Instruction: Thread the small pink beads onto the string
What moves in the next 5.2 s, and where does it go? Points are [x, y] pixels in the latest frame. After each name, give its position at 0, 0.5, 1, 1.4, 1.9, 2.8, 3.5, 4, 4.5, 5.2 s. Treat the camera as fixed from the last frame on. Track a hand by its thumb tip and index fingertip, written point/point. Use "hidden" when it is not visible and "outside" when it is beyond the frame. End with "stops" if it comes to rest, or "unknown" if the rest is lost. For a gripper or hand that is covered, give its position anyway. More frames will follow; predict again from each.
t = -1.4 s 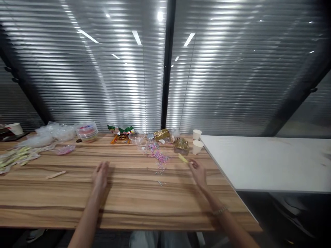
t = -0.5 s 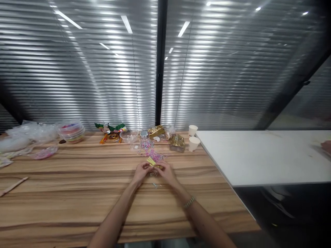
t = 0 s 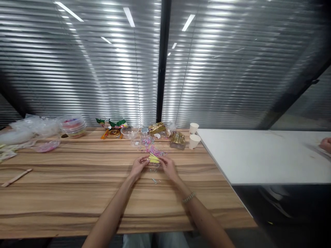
yellow bundle of sticks: [154, 159] [153, 161] [154, 162] [155, 161] [158, 160] [167, 155] [164, 156] [164, 159] stops
left hand: [151, 161]/[150, 156] [152, 161]/[151, 157] [151, 160]/[151, 158] [151, 160]/[151, 159] [154, 162]/[155, 159] [157, 166]/[159, 160] [159, 167]/[159, 160] [158, 165]/[159, 165] [157, 164]/[157, 160] [159, 167]/[161, 166]
right hand: [160, 160]/[156, 158] [158, 162]/[155, 161] [156, 165]/[153, 160] [157, 162]/[156, 158] [159, 161]/[158, 158] [165, 155]/[164, 160] [163, 157]/[161, 155] [159, 159]/[159, 161] [157, 162]/[157, 163] [157, 161]/[157, 163]

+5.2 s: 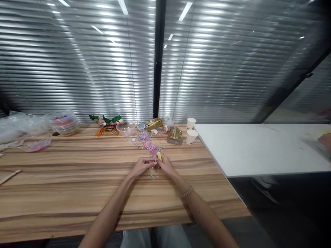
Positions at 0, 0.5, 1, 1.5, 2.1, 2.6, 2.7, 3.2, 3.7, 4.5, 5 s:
yellow bundle of sticks: [159, 157] [155, 157] [152, 160] [150, 161] [155, 156] [152, 157] [150, 159] [150, 161] [152, 160] [164, 152] [159, 156]
left hand: [156, 163]/[158, 162] [152, 158]/[151, 154] [151, 161]/[151, 159] [153, 163]/[153, 161] [155, 161]/[156, 161] [151, 155]/[150, 162] [150, 155]/[150, 160] [151, 157]/[150, 161] [150, 155]/[150, 157] [153, 159]/[155, 159] [152, 160]/[155, 159]
right hand: [154, 157]/[154, 159] [155, 156]/[151, 157] [152, 161]/[149, 162] [154, 162]/[150, 161] [157, 155]/[155, 161] [155, 158]/[152, 160] [153, 161]/[150, 160] [152, 163]/[148, 162] [153, 162]/[149, 160] [162, 151]/[160, 152] [159, 157]/[156, 154]

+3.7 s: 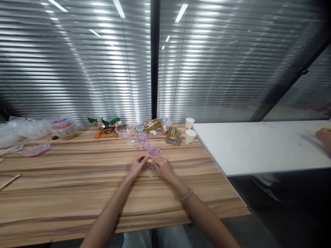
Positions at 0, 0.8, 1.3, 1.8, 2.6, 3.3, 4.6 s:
yellow bundle of sticks: [151, 161] [163, 153] [158, 157] [158, 158] [158, 159] [162, 156] [152, 160]
left hand: [148, 157]/[149, 159] [152, 161]/[154, 160] [151, 162]/[154, 160] [150, 160]/[153, 157] [151, 160]/[151, 156] [154, 162]/[155, 161] [152, 162]/[152, 158]
right hand: [152, 163]/[148, 162] [161, 153]/[159, 154] [158, 159]/[155, 156] [156, 158]/[153, 157] [151, 160]/[151, 161] [156, 156]/[158, 160] [153, 159]/[156, 167]

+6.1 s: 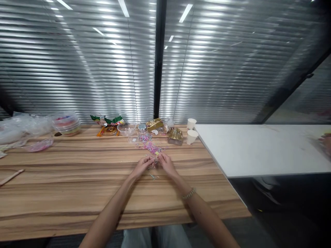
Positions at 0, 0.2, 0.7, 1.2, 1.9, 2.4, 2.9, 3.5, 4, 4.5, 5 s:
yellow bundle of sticks: [157, 156] [151, 160] [153, 157] [152, 158] [152, 158] [154, 156] stops
left hand: [154, 160]/[154, 166] [151, 156]/[150, 162] [153, 159]/[155, 160] [151, 156]/[152, 159] [148, 154]/[150, 156] [153, 159]/[152, 152] [150, 159]/[153, 156] [149, 162]/[156, 156] [150, 162]/[157, 157] [152, 163]/[158, 158] [152, 164]/[159, 159]
right hand: [158, 155]/[156, 160] [153, 160]/[149, 164] [156, 160]/[152, 160] [154, 159]/[150, 160] [155, 159]/[151, 159] [155, 157]/[152, 158] [155, 158]/[153, 154] [159, 157]/[159, 153] [159, 158]/[160, 154] stops

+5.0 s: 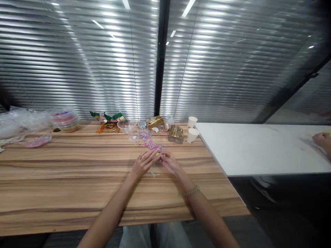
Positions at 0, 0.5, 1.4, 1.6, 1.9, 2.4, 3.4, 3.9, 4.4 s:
left hand: [153, 161]/[160, 157] [153, 161]/[161, 157] [153, 163]/[160, 157] [152, 162]/[159, 156] [149, 160]/[156, 155] [150, 155]/[151, 150] [153, 158]/[154, 153] stops
right hand: [162, 157]/[161, 153] [162, 155]/[162, 152] [163, 151]/[161, 150] [163, 152]/[162, 150] [164, 151]/[163, 149] [163, 152]/[160, 150] [158, 157]/[155, 152] stops

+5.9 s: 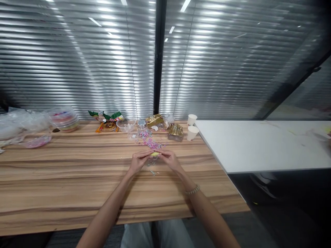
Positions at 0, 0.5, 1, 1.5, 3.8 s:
right hand: [158, 156]/[154, 150] [158, 154]/[156, 149] [158, 154]/[156, 151] [157, 155]/[155, 158] [160, 152]/[158, 153]

